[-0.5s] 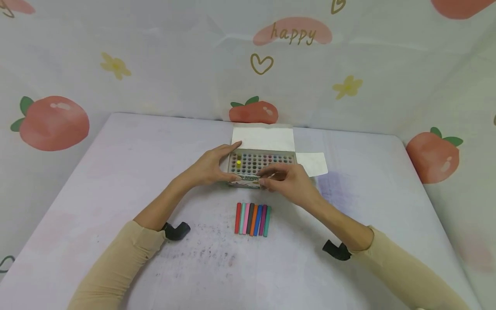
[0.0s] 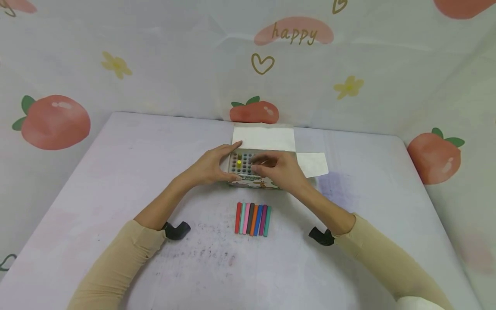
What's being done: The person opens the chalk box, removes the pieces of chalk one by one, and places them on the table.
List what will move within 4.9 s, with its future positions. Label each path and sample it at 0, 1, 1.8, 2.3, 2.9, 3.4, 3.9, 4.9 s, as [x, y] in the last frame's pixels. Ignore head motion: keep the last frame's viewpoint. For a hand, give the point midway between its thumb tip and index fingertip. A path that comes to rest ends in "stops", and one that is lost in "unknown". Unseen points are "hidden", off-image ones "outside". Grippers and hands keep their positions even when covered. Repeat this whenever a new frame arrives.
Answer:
yellow chalk stick: [239, 164] [239, 164] [239, 162] [240, 156] [255, 162] [271, 180] [277, 196] [273, 222]
right hand: [249, 167] [236, 166] [236, 159] [237, 150] [253, 154] [269, 167] [275, 184] [272, 210]

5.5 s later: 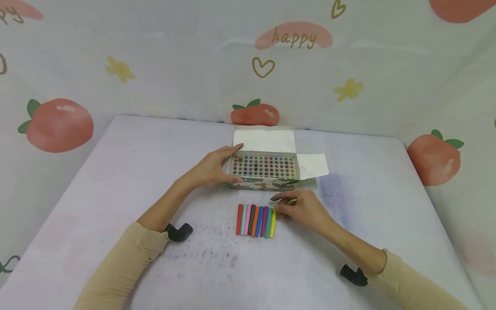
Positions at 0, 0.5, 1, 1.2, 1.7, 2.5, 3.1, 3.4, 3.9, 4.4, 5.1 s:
olive brown chalk stick: [240, 159] [240, 159] [240, 159] [240, 159] [240, 159] [241, 159] [241, 155] [245, 152] [259, 159] [273, 176] [283, 204]
right hand: [271, 206] [266, 186] [256, 170] [254, 165] [244, 157] [238, 158] [239, 150] [243, 145] [258, 149] [272, 164] [281, 192]

